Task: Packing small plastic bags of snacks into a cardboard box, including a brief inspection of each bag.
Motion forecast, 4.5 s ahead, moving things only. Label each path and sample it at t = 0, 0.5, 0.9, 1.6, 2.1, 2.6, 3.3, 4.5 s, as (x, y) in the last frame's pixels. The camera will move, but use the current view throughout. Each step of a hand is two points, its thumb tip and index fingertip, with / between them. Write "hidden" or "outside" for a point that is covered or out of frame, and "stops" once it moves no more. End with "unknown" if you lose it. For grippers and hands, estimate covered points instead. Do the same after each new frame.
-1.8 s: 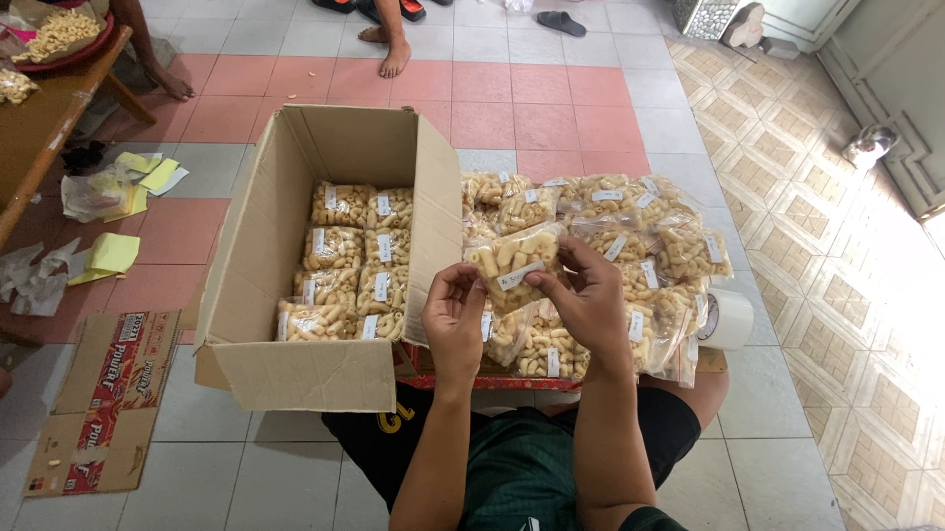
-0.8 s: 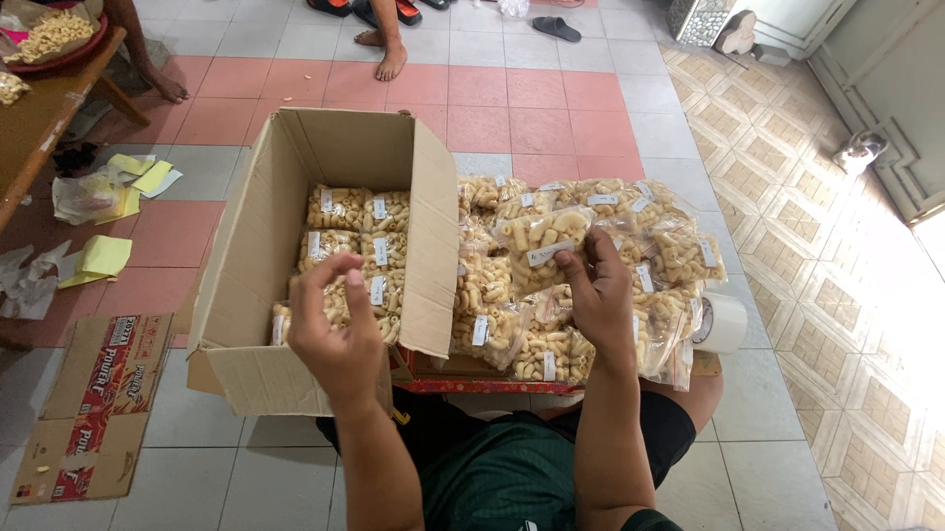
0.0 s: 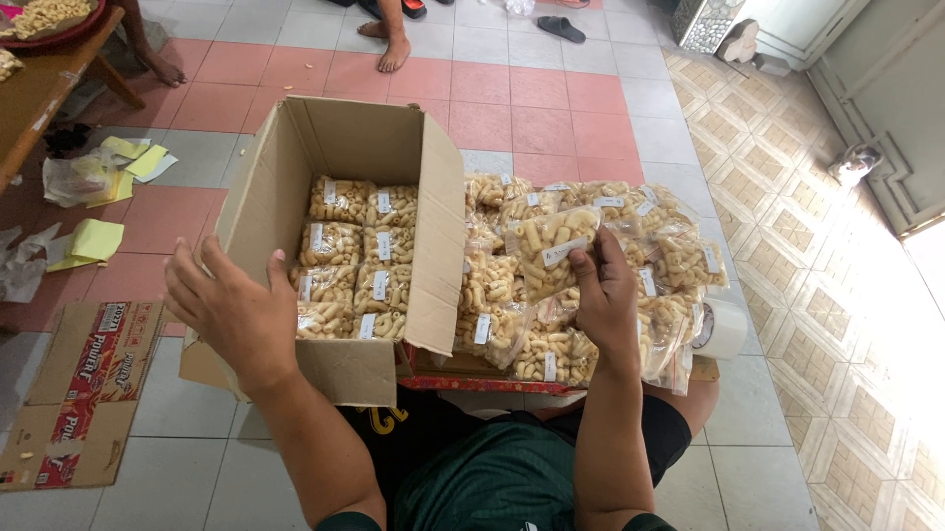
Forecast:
clear labeled snack bag: (557, 248) (517, 239) (391, 192) (301, 250) (319, 274) (319, 276) (318, 274) (309, 269)
left hand: (275, 252)/(211, 240) (309, 269)/(232, 245) (281, 282)/(235, 242) (246, 291)/(237, 245) (245, 293)/(237, 247) (248, 292)/(238, 251) (254, 289)/(238, 250) (326, 275)/(308, 278)
right hand: (575, 249)/(574, 255) (537, 247)/(560, 202) (388, 199)/(405, 142) (296, 245)/(305, 227) (297, 269)/(310, 249) (305, 284)/(323, 258) (308, 298)/(315, 236) (334, 272)/(336, 257)

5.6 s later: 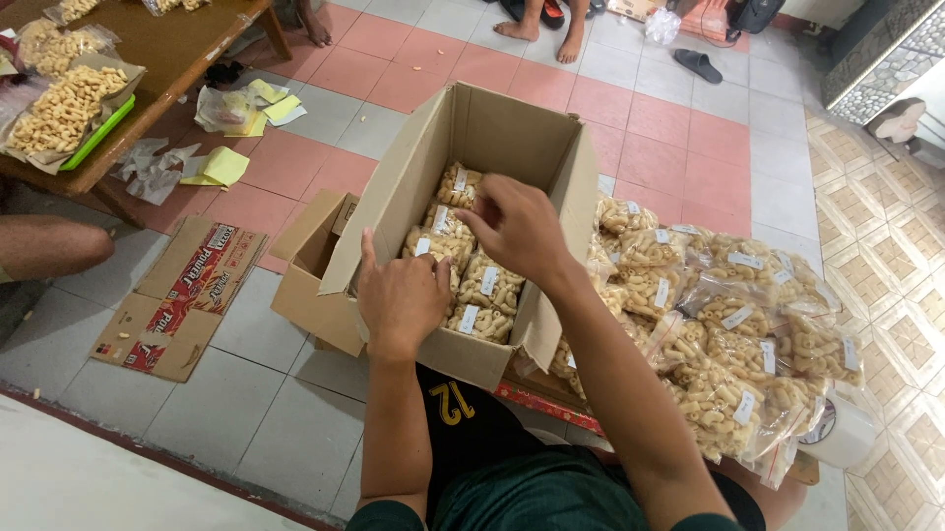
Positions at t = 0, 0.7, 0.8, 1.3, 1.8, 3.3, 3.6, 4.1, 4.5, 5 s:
clear labeled snack bag: hidden hidden hidden (656, 345) (656, 345) (656, 345) (647, 343) (647, 335) (691, 321) (671, 322)
left hand: (446, 260)/(434, 274) (431, 238)/(431, 232) (454, 250)/(455, 242) (677, 334)/(689, 330) (687, 323)/(701, 341) (675, 322)/(688, 308) (676, 322)/(690, 310) (669, 318)/(683, 308) (673, 324)/(671, 303) (688, 335)/(660, 291)
right hand: (457, 216)/(482, 215) (625, 278)/(646, 294) (637, 279)/(655, 299) (698, 299)/(710, 318) (827, 329)/(825, 304) (755, 325)/(765, 321) (672, 342)/(672, 313) (675, 318)/(678, 314) (733, 301)/(744, 306) (717, 311)/(724, 318)

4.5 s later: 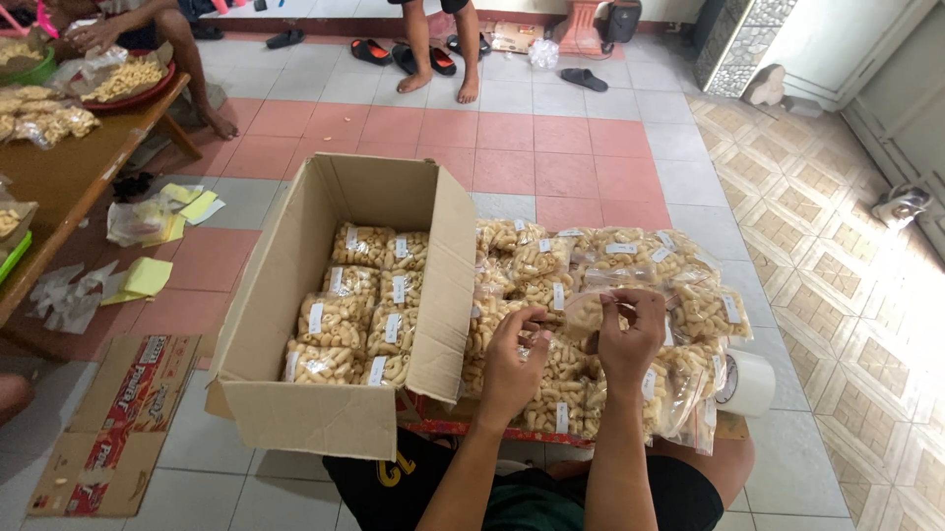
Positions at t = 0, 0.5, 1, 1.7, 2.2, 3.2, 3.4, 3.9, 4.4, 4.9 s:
clear labeled snack bag: (586, 319) (560, 326) (544, 347) (542, 329) (544, 332) (558, 344) (544, 343) (522, 344) (544, 312) (539, 325)
left hand: (546, 331)/(543, 310) (559, 337)/(531, 302) (518, 323)/(537, 325) (517, 325)/(519, 321) (512, 323)/(520, 313) (561, 352)/(558, 328) (542, 338)/(542, 321) (513, 321)/(517, 320) (496, 321)/(519, 316) (491, 341)/(503, 318)
right hand: (605, 293)/(615, 295) (583, 307)/(593, 313) (554, 336)/(557, 322) (560, 323)/(565, 315) (562, 323)/(567, 314) (577, 328)/(576, 316) (549, 344)/(548, 342) (516, 385)/(511, 327) (550, 340)/(552, 287) (566, 326)/(557, 293)

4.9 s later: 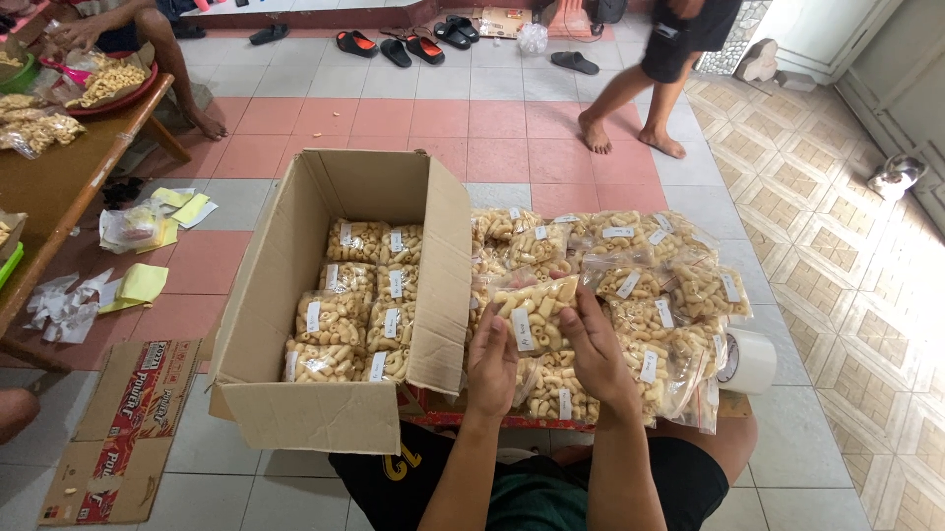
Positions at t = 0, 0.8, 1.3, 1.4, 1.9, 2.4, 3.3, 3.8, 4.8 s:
clear labeled snack bag: (537, 313) (531, 305) (545, 320) (542, 323) (531, 310) (535, 304) (541, 307) (534, 302) (320, 243)
left hand: (490, 331)/(501, 308) (527, 326)/(514, 288) (542, 343)/(541, 306) (540, 344)/(534, 304) (525, 325)/(500, 299) (528, 330)/(505, 300) (546, 344)/(513, 298) (538, 340)/(499, 305) (317, 311)/(300, 284)
right hand: (564, 313)/(554, 280) (565, 296)/(556, 265) (520, 352)/(540, 279) (521, 354)/(535, 296) (544, 336)/(551, 282) (552, 326)/(559, 287) (547, 328)/(581, 279) (556, 321)/(562, 303) (332, 236)/(314, 236)

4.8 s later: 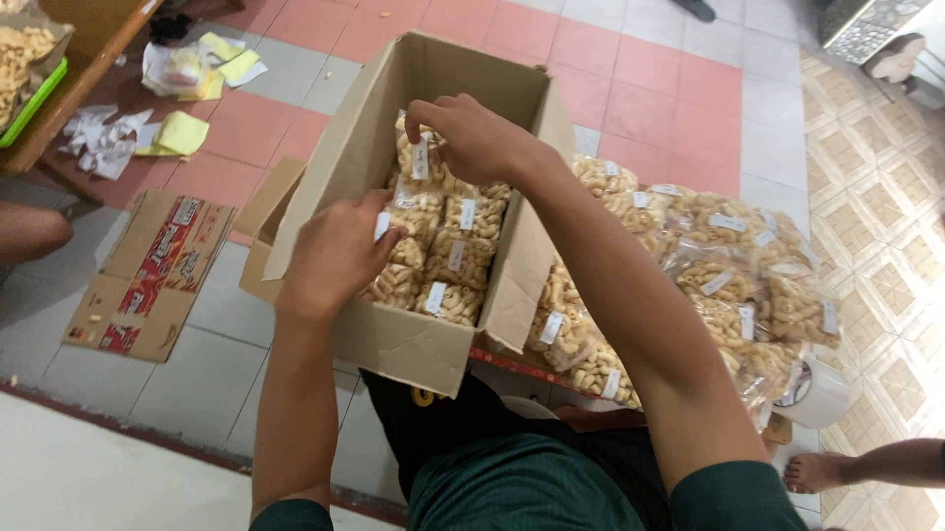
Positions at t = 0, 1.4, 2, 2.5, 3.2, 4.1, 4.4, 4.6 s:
clear labeled snack bag: (421, 155) (401, 195) (405, 192) (406, 193) (415, 193) stops
left hand: (402, 231)/(388, 195) (387, 271)/(388, 244) (388, 277)/(389, 248) (390, 272)/(389, 256) (404, 269)/(413, 235) (413, 260)/(416, 225) (401, 219)/(400, 198) (523, 260)/(502, 280)
right hand: (435, 150)/(418, 145) (418, 215)/(410, 166) (415, 192)/(403, 167) (405, 187)/(398, 152) (402, 194)/(403, 168) (573, 195)/(577, 177) (756, 298)/(751, 299) (785, 316)/(776, 315)

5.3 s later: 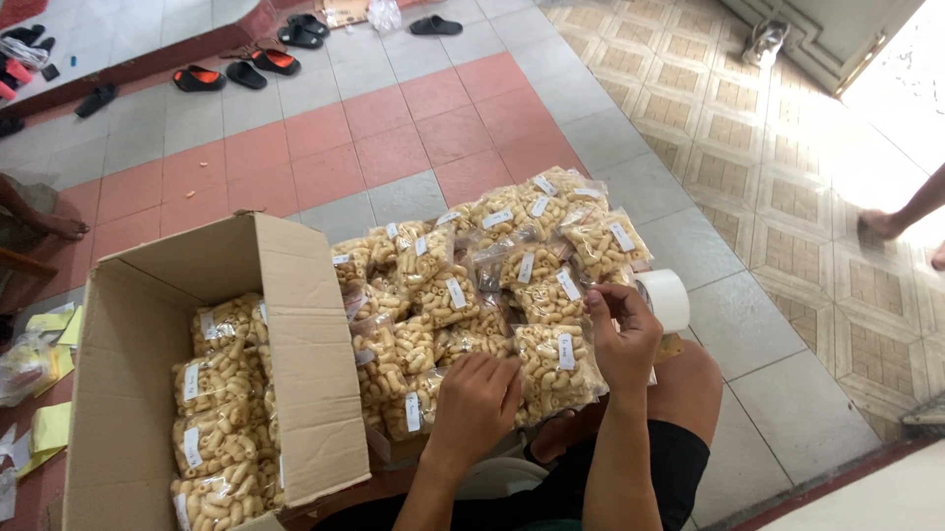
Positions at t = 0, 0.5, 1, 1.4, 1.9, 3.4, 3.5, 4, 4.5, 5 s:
clear labeled snack bag: (554, 366) (567, 360) (562, 351) (547, 319) (498, 296) (460, 338) (455, 344) (438, 353) (437, 358) (427, 384)
left hand: (522, 376)/(522, 365) (566, 362)/(546, 324) (566, 377)/(547, 322) (546, 346)/(521, 307) (504, 326)/(467, 293) (450, 351)/(444, 348) (433, 351)/(440, 349) (409, 358)/(419, 358) (398, 358)/(405, 364) (432, 359)/(435, 372)
right hand: (593, 293)/(592, 291) (617, 291)/(622, 287) (619, 323)/(643, 314) (589, 338)/(615, 321) (558, 363)/(559, 326) (478, 339)/(487, 324) (473, 340)/(481, 327) (462, 338)/(475, 324) (466, 336)/(480, 316) (424, 411)/(424, 388)

